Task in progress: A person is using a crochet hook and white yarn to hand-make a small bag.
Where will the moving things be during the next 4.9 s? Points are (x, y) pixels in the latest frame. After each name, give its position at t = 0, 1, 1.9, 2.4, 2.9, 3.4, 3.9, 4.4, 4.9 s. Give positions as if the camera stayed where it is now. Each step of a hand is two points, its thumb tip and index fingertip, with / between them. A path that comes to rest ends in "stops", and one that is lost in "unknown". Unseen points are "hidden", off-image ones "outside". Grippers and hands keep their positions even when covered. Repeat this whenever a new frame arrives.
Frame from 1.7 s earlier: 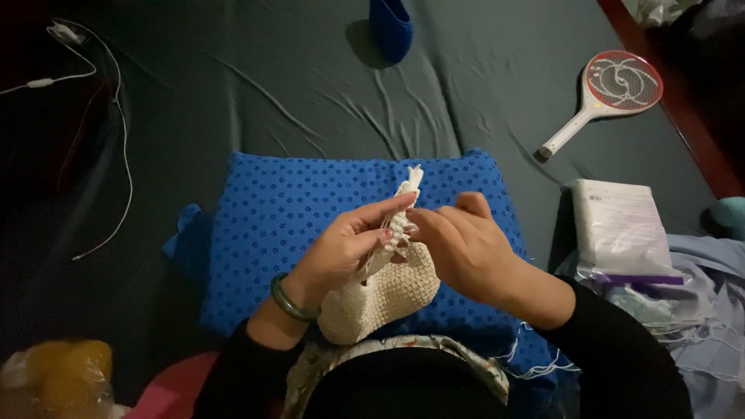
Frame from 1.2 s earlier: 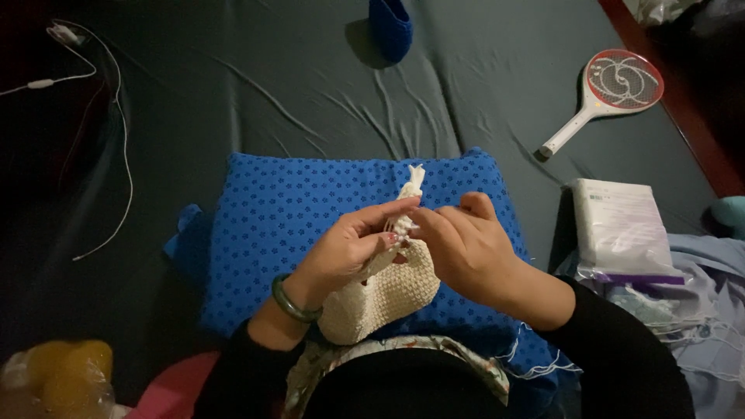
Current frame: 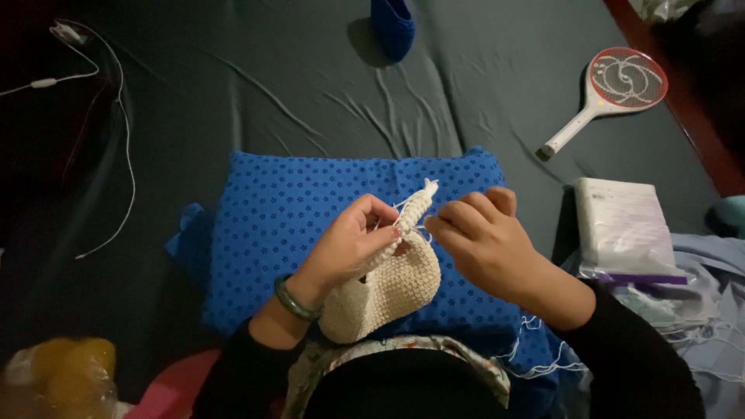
white crocheted bag: (387, 282) (381, 286) (387, 282) (383, 282) (379, 282) (375, 284) (372, 283) (367, 285) (365, 287)
left hand: (403, 234)/(399, 217) (389, 242)/(404, 231) (396, 233)/(401, 225) (392, 227)/(382, 217) (379, 227)/(369, 225) (383, 212)/(382, 209) (347, 191)/(361, 185) (347, 196)/(369, 181) (348, 203)/(366, 191)
right hand: (433, 214)/(431, 229) (416, 225)/(421, 235) (421, 210)/(420, 199) (410, 225)/(417, 198) (375, 238)/(383, 235) (374, 239)/(385, 250) (386, 241)/(401, 257) (395, 232)/(404, 245) (392, 239)/(400, 250)

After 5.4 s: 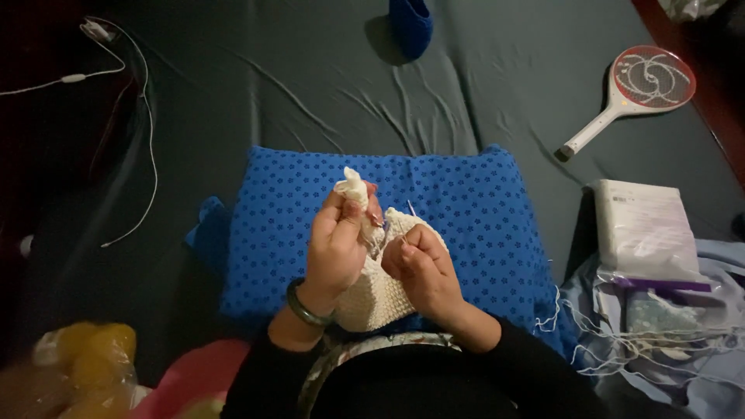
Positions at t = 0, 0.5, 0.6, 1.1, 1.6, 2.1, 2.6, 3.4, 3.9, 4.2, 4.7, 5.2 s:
white crocheted bag: (377, 284) (377, 291) (377, 291) (377, 292) (378, 288) (387, 292) (384, 295) (379, 287) (392, 275) (390, 277) (387, 286) (389, 284)
thin metal needle: hidden (442, 249) (447, 239) (413, 221) (448, 199) (422, 226) (418, 230) (453, 216) (475, 207) (431, 201) hidden hidden
left hand: (349, 198)/(370, 190) (347, 212)/(380, 202) (335, 200)/(376, 210) (344, 203)/(374, 219) (392, 224)/(386, 221) (387, 222)/(391, 220) (385, 212)/(384, 223) (347, 193)/(379, 224) (378, 211)/(395, 191) (379, 208)/(397, 199) (403, 220)/(400, 220) (402, 236)/(399, 240)
right hand: (404, 249)/(413, 261) (437, 257)/(443, 263) (440, 251)/(444, 257) (412, 234)/(419, 246) (446, 219)/(444, 228) (420, 233)/(424, 239) (411, 249)/(416, 258) (435, 235)/(434, 237) (475, 210)/(481, 223) (426, 212)/(432, 224) (392, 231)/(398, 237) (401, 236)/(388, 244)

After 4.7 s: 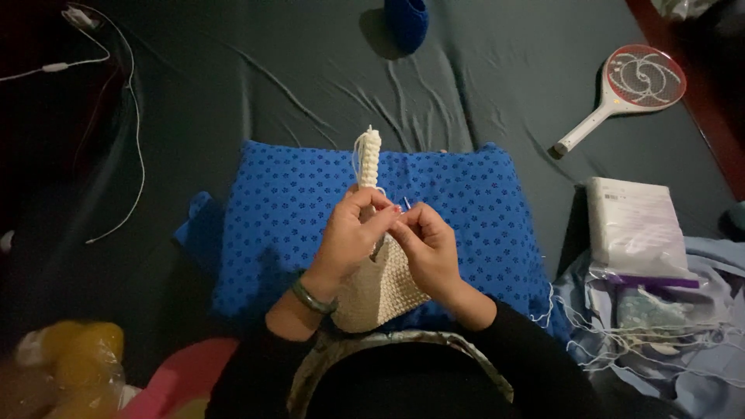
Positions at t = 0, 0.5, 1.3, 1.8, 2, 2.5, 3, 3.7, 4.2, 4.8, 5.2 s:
left hand: (400, 212)/(397, 212) (399, 229)/(395, 233) (378, 216)/(381, 203) (398, 235)/(391, 216) (394, 233)/(388, 216) (397, 237)/(390, 214) (394, 232)/(403, 224) (402, 228)/(401, 229) (398, 233)/(399, 238) (383, 236)/(377, 210) (387, 241)/(384, 218)
right hand: (389, 224)/(394, 230) (398, 228)/(385, 236) (438, 229)/(440, 237) (411, 211)/(405, 224) (412, 206)/(406, 224) (408, 219)/(413, 224) (411, 232)/(423, 203) (402, 241)/(406, 211) (413, 228)/(408, 230) (422, 204)/(417, 214) (415, 213)/(432, 225)

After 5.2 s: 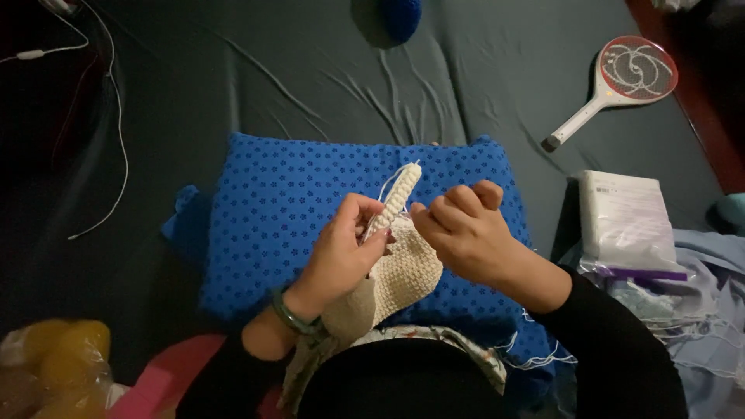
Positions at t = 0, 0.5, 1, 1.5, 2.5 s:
left hand: (382, 235)/(378, 211) (386, 237)/(390, 213) (383, 226)/(386, 216) (387, 234)/(391, 223) (389, 228)/(385, 221)
right hand: (411, 206)/(428, 219) (398, 214)/(424, 229) (414, 199)/(416, 219) (412, 206)/(425, 226) (416, 213)/(410, 208)

